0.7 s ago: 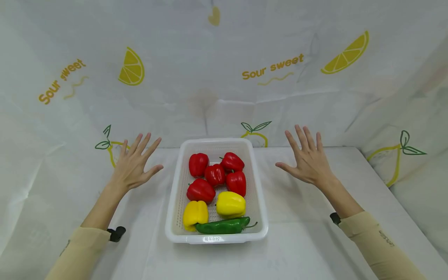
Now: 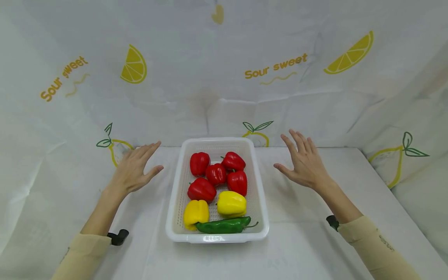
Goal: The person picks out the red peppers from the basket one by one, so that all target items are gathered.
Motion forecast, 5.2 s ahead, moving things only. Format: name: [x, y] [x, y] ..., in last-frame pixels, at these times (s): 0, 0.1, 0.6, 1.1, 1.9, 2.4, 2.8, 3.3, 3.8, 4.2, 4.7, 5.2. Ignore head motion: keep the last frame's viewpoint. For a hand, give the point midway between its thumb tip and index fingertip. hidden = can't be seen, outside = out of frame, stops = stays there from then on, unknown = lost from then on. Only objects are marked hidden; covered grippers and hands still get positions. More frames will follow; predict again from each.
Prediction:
white plastic basket: [218, 190] [218, 190] [218, 190] [218, 190] [218, 190] [218, 190] [220, 190] [225, 191] [229, 190] [231, 188] stops
left hand: [165, 156] [165, 156] [171, 164] [177, 174] [181, 173] [182, 174] [184, 177] [189, 180] [192, 181] [195, 181] [199, 183] [202, 185]
right hand: [285, 151] [284, 152] [278, 157] [265, 162] [253, 165] [251, 163] [248, 162] [246, 157] [244, 153] [242, 148] [237, 141] [236, 140]

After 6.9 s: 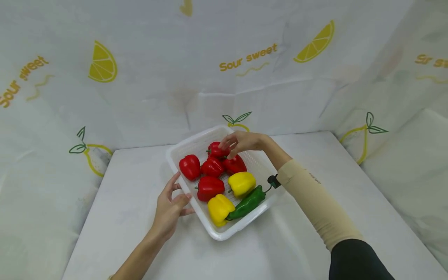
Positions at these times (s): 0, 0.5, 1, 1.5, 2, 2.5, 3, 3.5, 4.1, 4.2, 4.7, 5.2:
right hand: [229, 154] [232, 159] [233, 164] [234, 166] [234, 167] [234, 167] [235, 167] [234, 168] [235, 168] [235, 168] [232, 165] [232, 160]

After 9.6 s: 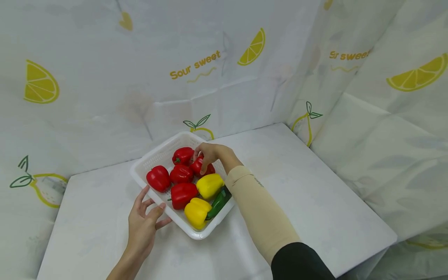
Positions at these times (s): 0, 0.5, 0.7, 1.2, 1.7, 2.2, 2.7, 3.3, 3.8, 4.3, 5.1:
red bell pepper: [202, 166] [203, 166] [202, 163] [202, 154] [206, 143] [214, 137] [224, 135] [229, 140] stops
right hand: [203, 168] [204, 165] [204, 163] [205, 152] [210, 140] [219, 133] [229, 130] [234, 136] stops

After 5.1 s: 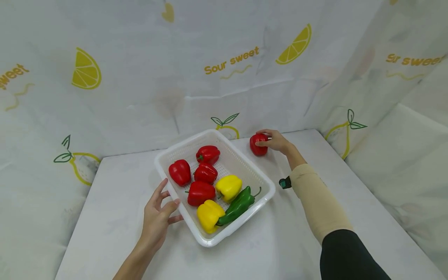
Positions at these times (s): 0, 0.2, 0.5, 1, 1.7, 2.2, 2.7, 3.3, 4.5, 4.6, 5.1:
right hand: [262, 138] [261, 138] [261, 138] [263, 136] [259, 126] [247, 120] [227, 122] [211, 138] [207, 153] stops

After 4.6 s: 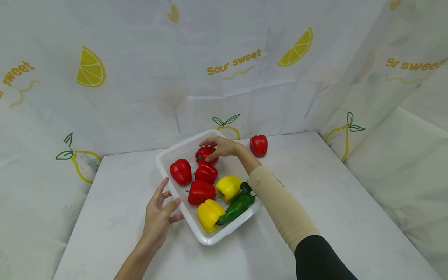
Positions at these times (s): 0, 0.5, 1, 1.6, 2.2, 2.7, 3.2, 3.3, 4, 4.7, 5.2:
red bell pepper: [206, 156] [206, 156] [206, 156] [207, 155] [206, 151] [206, 146] [210, 139] [212, 137] [228, 129] [249, 122] [264, 122]
right hand: [208, 153] [208, 154] [208, 154] [208, 154] [208, 149] [210, 143] [216, 135] [218, 134] [235, 125] [258, 118] [273, 118]

